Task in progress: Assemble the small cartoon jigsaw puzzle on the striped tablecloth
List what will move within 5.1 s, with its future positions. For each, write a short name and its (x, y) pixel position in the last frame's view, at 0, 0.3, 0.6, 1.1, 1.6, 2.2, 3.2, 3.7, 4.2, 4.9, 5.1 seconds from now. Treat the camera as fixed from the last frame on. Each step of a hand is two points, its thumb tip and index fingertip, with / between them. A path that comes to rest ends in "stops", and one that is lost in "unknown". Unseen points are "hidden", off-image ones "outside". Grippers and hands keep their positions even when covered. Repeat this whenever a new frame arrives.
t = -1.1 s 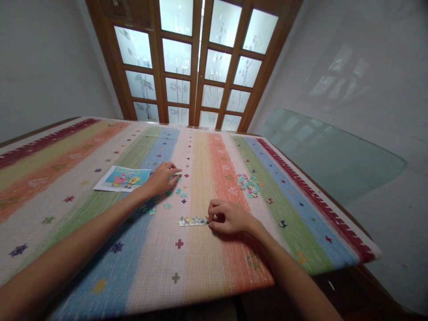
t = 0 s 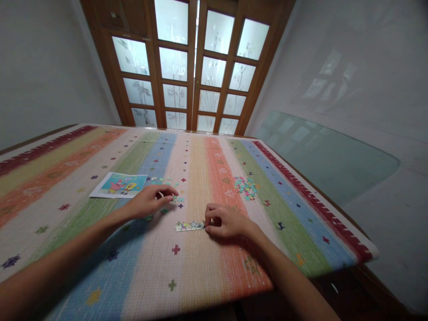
pale green puzzle piece: (175, 198) (170, 222) (173, 225) (182, 223) (208, 215) hidden hidden hidden hidden (221, 212) (220, 213)
green patterned edge puzzle piece: hidden hidden hidden hidden hidden hidden (200, 221) (209, 222) (212, 225) hidden hidden
left hand: (173, 197)/(176, 199) (167, 219)/(170, 220) (173, 223)/(174, 227) (181, 223)/(181, 227) (190, 225)/(192, 225) (157, 208)/(155, 205) (197, 221)/(198, 223) (207, 223)/(210, 226) (203, 236)/(215, 233) stops
right hand: (210, 230)/(209, 232) (209, 230)/(210, 232) (208, 230)/(208, 232) (198, 227)/(197, 224) (208, 217)/(211, 219) (222, 211)/(221, 211) (220, 213)/(218, 213) (220, 219)/(217, 220) (213, 226)/(214, 225) (223, 208)/(221, 207) (221, 212)/(221, 211)

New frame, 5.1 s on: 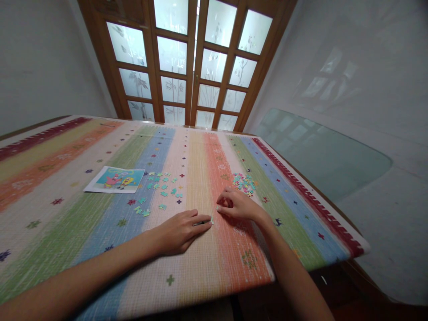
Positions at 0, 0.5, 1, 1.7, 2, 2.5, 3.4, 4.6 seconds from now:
pale green puzzle piece: (218, 209) (216, 217) (213, 220) (211, 220) (210, 220) (211, 220) hidden hidden
pale green corner puzzle piece: hidden hidden hidden hidden hidden hidden (169, 198) (173, 222)
left hand: (199, 233)/(214, 228) (202, 233)/(213, 230) (201, 233)/(213, 229) (201, 232)/(212, 229) (200, 230)/(212, 229) (151, 174)/(153, 170) (166, 201)/(170, 202) (174, 224)/(168, 228)
right hand: (220, 209)/(219, 207) (218, 219)/(220, 218) (217, 221)/(215, 221) (213, 222)/(213, 221) stops

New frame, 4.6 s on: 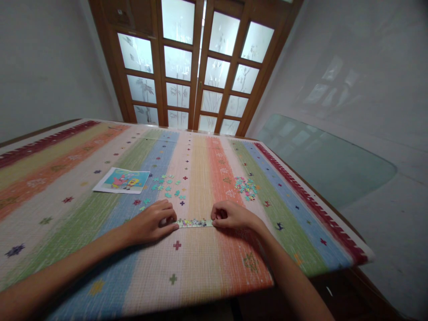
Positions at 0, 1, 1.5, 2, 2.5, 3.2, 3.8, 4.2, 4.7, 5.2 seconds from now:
left hand: (178, 225)/(171, 228) (178, 228)/(174, 230) (179, 228)/(174, 229) (178, 229)/(174, 229) (178, 229)/(175, 229) (161, 192)/(161, 190) (171, 181)/(174, 182) (175, 184)/(176, 184) (175, 186)/(176, 187) (176, 197)/(179, 196)
right hand: (216, 225)/(215, 223) (216, 231)/(213, 226) (215, 229)/(212, 225) (211, 230)/(211, 226) (210, 230)/(211, 226) (207, 222)/(210, 222) (208, 220)/(211, 222) (208, 221)/(211, 224) (208, 220)/(210, 223) (207, 213)/(211, 220)

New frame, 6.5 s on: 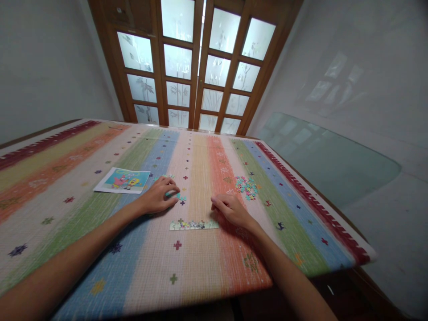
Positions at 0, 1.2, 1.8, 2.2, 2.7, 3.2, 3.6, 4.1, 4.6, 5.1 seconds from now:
turquoise puzzle piece: (178, 195) (194, 213) (202, 214) (214, 210) (214, 217) stops
left hand: (176, 198)/(178, 196) (194, 208)/(194, 212) (200, 212)/(200, 214) (198, 222)/(195, 223) (199, 227)/(194, 228) (199, 227)/(193, 228) (199, 226)/(193, 227) (199, 222)/(197, 225) (199, 221)/(197, 224) (170, 196)/(173, 198)
right hand: (211, 200)/(214, 213) (202, 217)/(204, 213) (198, 218)/(203, 216) (212, 211)/(211, 211) (215, 217)/(213, 219) (216, 218)/(215, 219) (215, 220)/(215, 218) (215, 220)/(215, 219) (217, 221)/(214, 218) (219, 212)/(212, 216)

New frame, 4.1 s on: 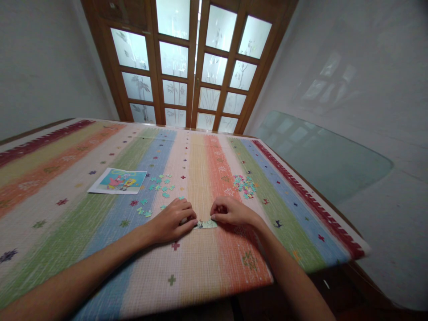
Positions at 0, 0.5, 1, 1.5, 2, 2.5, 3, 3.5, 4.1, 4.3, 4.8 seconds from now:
left hand: (197, 221)/(195, 225) (197, 221)/(195, 224) (167, 196)/(170, 198) (164, 194)/(163, 196) (173, 199)/(173, 202) (159, 191)/(159, 194) (147, 183)/(151, 184) (143, 184)/(150, 184) (151, 190)/(151, 188) (151, 191)/(147, 189) (160, 195)/(166, 192)
right hand: (214, 219)/(213, 218) (215, 220)/(213, 217) (217, 211)/(211, 215) (220, 206)/(214, 213) stops

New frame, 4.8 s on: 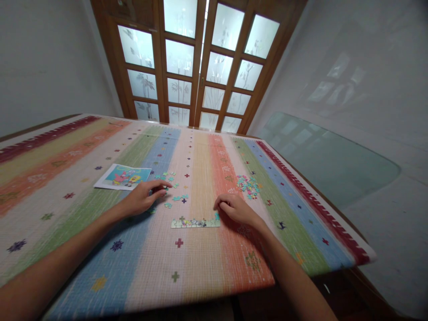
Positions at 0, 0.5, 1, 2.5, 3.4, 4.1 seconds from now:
turquoise puzzle piece: hidden hidden (158, 182) (198, 218) (217, 211) (216, 210)
left hand: (165, 193)/(170, 190) (168, 193)/(172, 191) (157, 183)/(157, 181) (195, 216)/(196, 219) (191, 227)/(189, 228) (191, 224)/(190, 228)
right hand: (222, 206)/(215, 212) (221, 207)/(215, 213) (221, 207)/(214, 213) (199, 216)/(201, 218) (218, 209)/(217, 211) (219, 210)/(218, 210)

